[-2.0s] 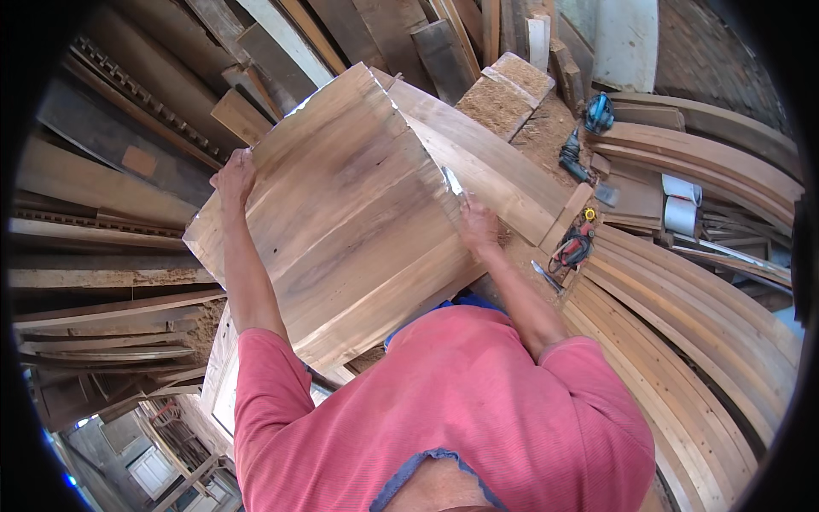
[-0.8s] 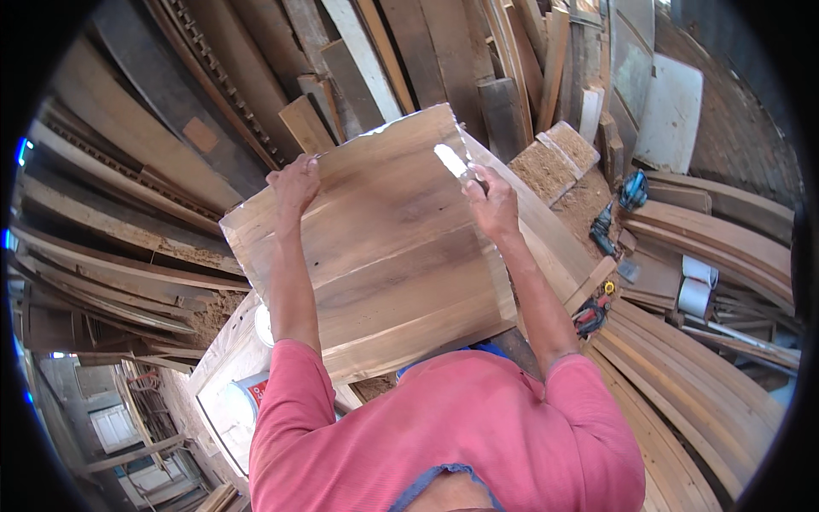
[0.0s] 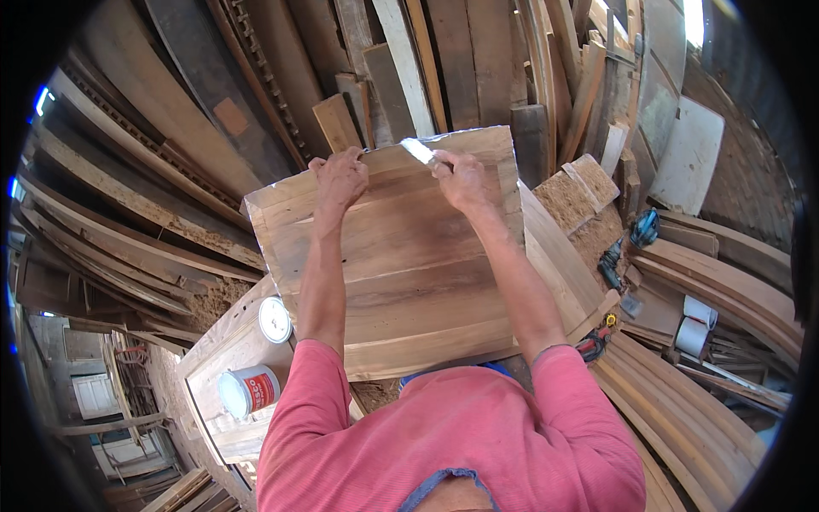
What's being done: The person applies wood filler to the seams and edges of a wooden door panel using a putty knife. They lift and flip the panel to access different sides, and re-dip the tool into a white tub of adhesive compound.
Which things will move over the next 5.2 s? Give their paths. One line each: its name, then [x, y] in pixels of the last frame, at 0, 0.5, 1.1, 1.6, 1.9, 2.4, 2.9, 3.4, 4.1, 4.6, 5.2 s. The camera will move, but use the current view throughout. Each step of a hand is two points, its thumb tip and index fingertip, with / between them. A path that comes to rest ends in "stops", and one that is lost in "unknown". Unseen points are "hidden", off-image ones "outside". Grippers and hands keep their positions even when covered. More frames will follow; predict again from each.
wide wooden door panel: [397, 252] [411, 245] [416, 242] [413, 251] [418, 249] [420, 249] [417, 249] [399, 258] [395, 258] stops
glue-covered putty knife: [426, 156] [532, 220] [535, 182] [531, 278] [528, 286] [528, 284] [525, 290] [531, 335] [509, 350] [519, 338] [528, 348]
left hand: [355, 163]/[360, 155] [348, 166]/[352, 156] [352, 161]/[358, 150] [342, 162]/[346, 150] [347, 160]/[353, 149] [348, 158]/[353, 147] [347, 158]/[353, 146] [332, 162]/[336, 154] [330, 163]/[335, 154] [332, 164]/[335, 155] [327, 168]/[330, 160]
right hand: [439, 164]/[435, 153] [535, 229]/[536, 222] [537, 201]/[536, 192] [531, 291]/[534, 287] [527, 304]/[530, 300] [530, 299]/[531, 295] [524, 306]/[527, 300] [526, 348]/[527, 347] [508, 359]/[506, 361] [517, 352]/[519, 349] [531, 358]/[532, 355]

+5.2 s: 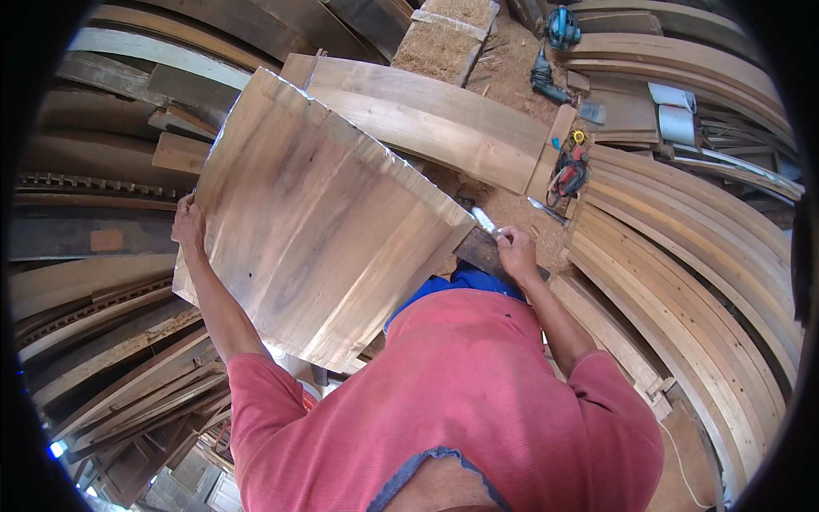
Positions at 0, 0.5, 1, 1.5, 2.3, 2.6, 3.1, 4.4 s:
wide wooden door panel: [307, 228] [296, 224] [298, 235] [292, 247] [291, 244] [292, 242] [282, 234] [273, 229]
glue-covered putty knife: [490, 227] [435, 192] [476, 220] [474, 209] [456, 214] [476, 223] [400, 175] [268, 75]
left hand: [190, 204]/[190, 193] [177, 215]/[178, 205] [169, 242]/[170, 228] [157, 262]/[157, 244] [158, 260]/[158, 242] [157, 261]/[157, 244] [162, 260]/[159, 241] [164, 262]/[161, 243]
right hand: [499, 236]/[500, 232] [442, 214]/[443, 205] [489, 229]/[486, 230] [485, 222]/[482, 220] [467, 231]/[464, 226] [486, 244]/[487, 241] [411, 189]/[409, 184] [283, 88]/[284, 80]

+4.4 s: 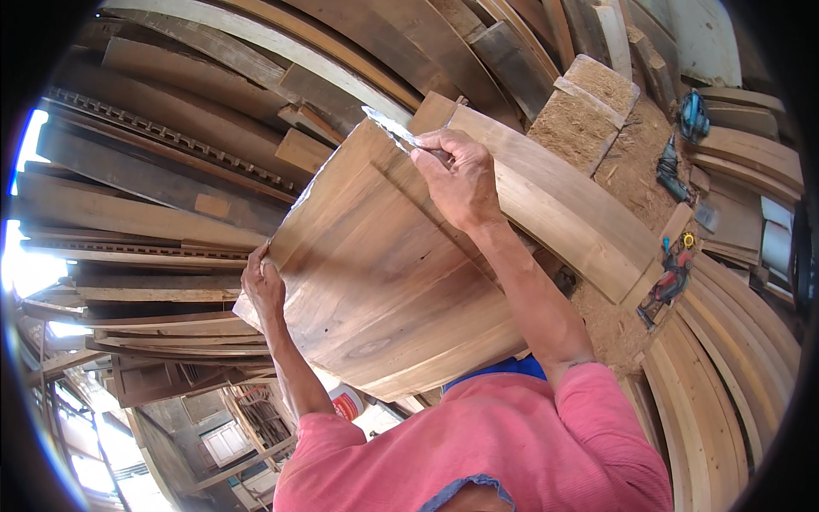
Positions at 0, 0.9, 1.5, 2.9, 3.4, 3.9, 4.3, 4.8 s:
wide wooden door panel: [377, 269] [383, 272] [386, 273] [400, 282] [397, 272] [405, 293] [423, 292] [434, 303]
glue-covered putty knife: [403, 136] [452, 206] [524, 252] [555, 349] [590, 260] [574, 259] [581, 272] [594, 294]
left hand: [264, 264]/[265, 246] [265, 264]/[265, 243] [265, 264]/[264, 244] [271, 248]/[272, 233] [297, 228]/[296, 216] [326, 225]/[327, 216] [347, 226]/[348, 214] [368, 238]/[368, 223]
right hand: [417, 154]/[418, 145] [472, 224]/[473, 218] [528, 277]/[533, 268] [563, 357]/[561, 359] [579, 281]/[586, 285] [566, 279]/[569, 281] [577, 293]/[582, 292] [585, 312]/[594, 305]

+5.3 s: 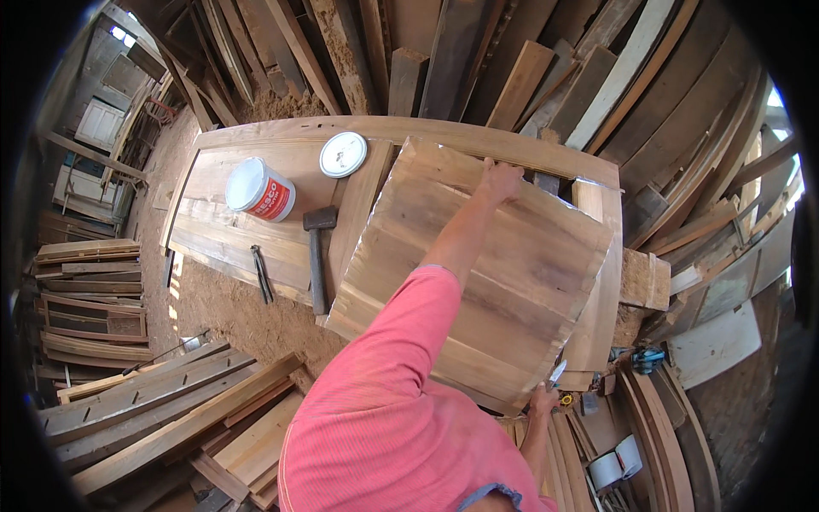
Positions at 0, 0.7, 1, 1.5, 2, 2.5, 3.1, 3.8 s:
wide wooden door panel: [471, 271] [463, 293] [462, 291] [459, 290] [461, 285] [459, 282] stops
glue-covered putty knife: [555, 376] [556, 381] [559, 374] [562, 365] [564, 361] stops
left hand: [509, 191]/[515, 179] [491, 209]/[492, 200] [485, 206]/[485, 198] [478, 203]/[478, 198] [476, 201]/[477, 194] [474, 203]/[476, 196] [478, 201]/[479, 195] [478, 197]/[478, 193]
right hand: [541, 384]/[542, 386] [544, 389]/[544, 391] [547, 384]/[548, 385] [551, 376]/[551, 378] [553, 370]/[554, 372] stops

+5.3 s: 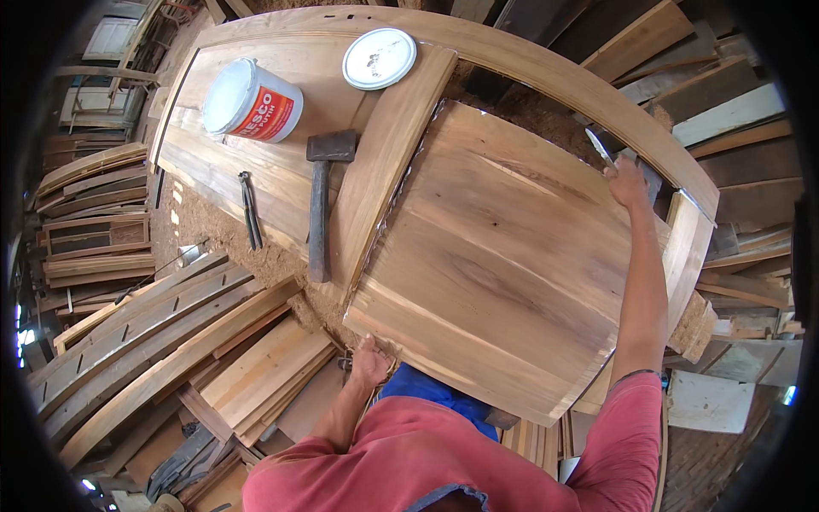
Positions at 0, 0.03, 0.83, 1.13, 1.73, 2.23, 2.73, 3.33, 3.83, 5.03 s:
wide wooden door panel: [502, 256] [501, 255] [498, 257] [497, 258] [488, 256] [509, 261] [492, 252] [486, 247] [493, 250] [499, 242]
glue-covered putty knife: [603, 152] [602, 154] [605, 159] [605, 154] [599, 156] [645, 249] [613, 412] stops
wooden door end rail: [678, 275] [678, 275] [678, 275] [678, 275] [678, 275] [678, 275] [638, 296] [635, 305] [637, 309] [646, 306]
left hand: [369, 333]/[379, 330] [369, 334]/[380, 331] [380, 352]/[388, 350] [377, 347]/[387, 343] [368, 343]/[375, 338] [360, 334]/[373, 334] [351, 321]/[365, 324] [347, 318]/[358, 322] [352, 321]/[365, 324] [361, 309]/[374, 312]
right hand: [608, 170]/[618, 163] [608, 170]/[618, 163] [607, 178]/[616, 171] [604, 174]/[613, 165] [604, 175]/[613, 170] [635, 263]/[646, 260] [600, 412]/[596, 418] [609, 407]/[606, 405] [597, 410]/[596, 407] [600, 406]/[599, 404]

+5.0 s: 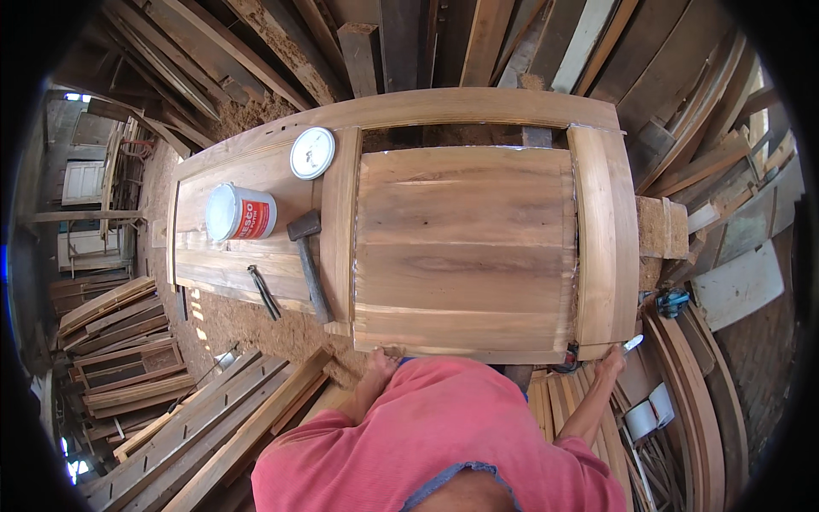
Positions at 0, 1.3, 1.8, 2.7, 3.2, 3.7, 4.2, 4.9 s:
wide wooden door panel: [465, 250] [466, 233] [462, 222] [477, 228] stops
glue-covered putty knife: [630, 346] [616, 340] [618, 330] [512, 345] [518, 339] [521, 341] stops
wooden door end rail: [608, 237] [601, 238] [599, 227] stops
left hand: [378, 344]/[389, 343] [380, 321]/[389, 317] [383, 318]/[394, 322] [433, 98]/[425, 90] [431, 95]/[424, 91] [438, 96]/[432, 89] [446, 98]/[440, 92] [446, 98]/[440, 92]
right hand: [616, 343]/[615, 342] [599, 341]/[599, 343] [604, 332]/[603, 334] [501, 344]/[492, 346] [502, 341]/[494, 342] [507, 340]/[501, 341] stops

